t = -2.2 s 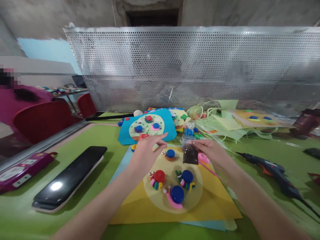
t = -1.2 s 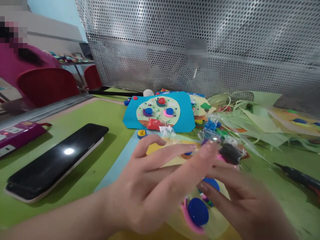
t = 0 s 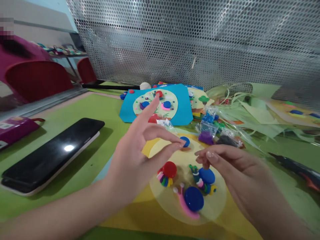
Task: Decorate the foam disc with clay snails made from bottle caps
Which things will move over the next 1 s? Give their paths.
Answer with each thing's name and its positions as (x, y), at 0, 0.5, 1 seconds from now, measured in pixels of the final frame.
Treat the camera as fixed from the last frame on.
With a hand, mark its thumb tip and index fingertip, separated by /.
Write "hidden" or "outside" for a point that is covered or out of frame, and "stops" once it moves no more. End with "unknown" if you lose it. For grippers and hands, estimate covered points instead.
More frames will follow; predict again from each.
left hand: (181, 143)/(178, 107) (184, 148)/(184, 123) (185, 154)/(193, 156)
right hand: (203, 152)/(196, 157) (199, 155)/(194, 165) (198, 153)/(192, 170)

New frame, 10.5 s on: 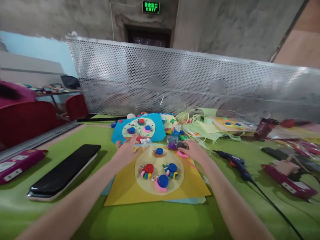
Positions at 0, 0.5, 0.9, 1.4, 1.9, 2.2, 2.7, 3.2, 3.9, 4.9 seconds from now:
small clear bag of white clay: (146, 141) (146, 141) (148, 140) (165, 141) (161, 145) (157, 149) (163, 147) (163, 144) (163, 148) (164, 150)
left hand: (137, 147)/(139, 134) (144, 149)/(143, 136) (151, 143)/(150, 138) (161, 142)/(158, 146) (159, 151)/(157, 156) (160, 161)/(155, 163) (158, 149)/(149, 156) (156, 148)/(149, 147) (156, 150)/(156, 132) (160, 155)/(151, 127)
right hand: (179, 148)/(182, 145) (178, 145)/(182, 142) (172, 146)/(171, 144) (170, 140)/(175, 147) (168, 144)/(173, 144) (156, 157)/(161, 163) (165, 153)/(176, 161) (164, 147)/(165, 146) (162, 149)/(162, 151) (161, 154)/(169, 146)

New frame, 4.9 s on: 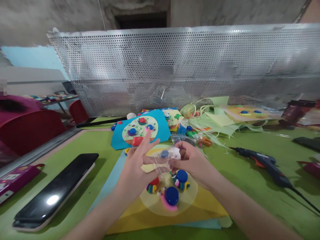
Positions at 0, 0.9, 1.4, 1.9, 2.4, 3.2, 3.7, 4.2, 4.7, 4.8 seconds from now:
small clear bag of white clay: (169, 157) (167, 159) (172, 149) (178, 144) (169, 150) (172, 187) (178, 177) (190, 150) stops
left hand: (164, 164)/(149, 129) (160, 164)/(146, 129) (153, 145)/(148, 135) (157, 149)/(156, 157) (162, 158)/(155, 176) (167, 173)/(155, 192) (160, 159)/(151, 176) (162, 156)/(162, 162) (158, 151)/(157, 166) (157, 151)/(156, 165)
right hand: (164, 165)/(174, 151) (164, 167)/(167, 155) (171, 151)/(175, 148) (174, 148)/(179, 145) (171, 151)/(172, 148) (162, 174)/(167, 173) (174, 156)/(181, 160) (186, 135)/(188, 142) (190, 136)/(188, 134) (192, 137)/(192, 128)

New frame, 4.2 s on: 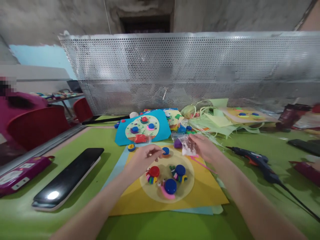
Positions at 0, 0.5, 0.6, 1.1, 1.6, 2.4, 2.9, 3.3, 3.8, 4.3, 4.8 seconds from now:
tiny piece of white clay: (163, 151) (160, 149) hidden hidden hidden hidden (163, 155) (165, 159) (168, 163) (166, 160) (165, 163)
left hand: (162, 151)/(162, 156) (159, 146)/(158, 160) (159, 146)/(157, 159) (165, 154)/(166, 157) (163, 157)/(166, 148) (160, 160)/(166, 157) (161, 155)/(162, 153) (165, 161)/(159, 143) (167, 162)/(154, 137) (165, 157)/(153, 141) (168, 164)/(155, 142)
right hand: (185, 133)/(187, 140) (189, 135)/(187, 133) (191, 135)/(191, 127) (166, 151)/(164, 154) (165, 158)/(162, 162) (161, 163)/(164, 167) (171, 151)/(167, 148) (166, 160)/(161, 159) (167, 159)/(162, 152) (168, 155)/(161, 156) (168, 155)/(162, 156)

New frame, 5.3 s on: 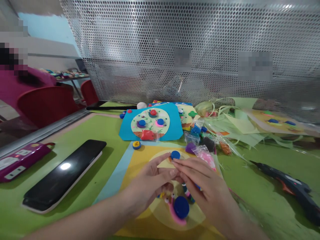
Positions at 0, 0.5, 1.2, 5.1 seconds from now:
left hand: (181, 169)/(173, 155) (182, 175)/(171, 152) (182, 175)/(172, 152) outside
right hand: (184, 174)/(171, 165) (185, 177)/(172, 171) (183, 177)/(179, 180) unknown

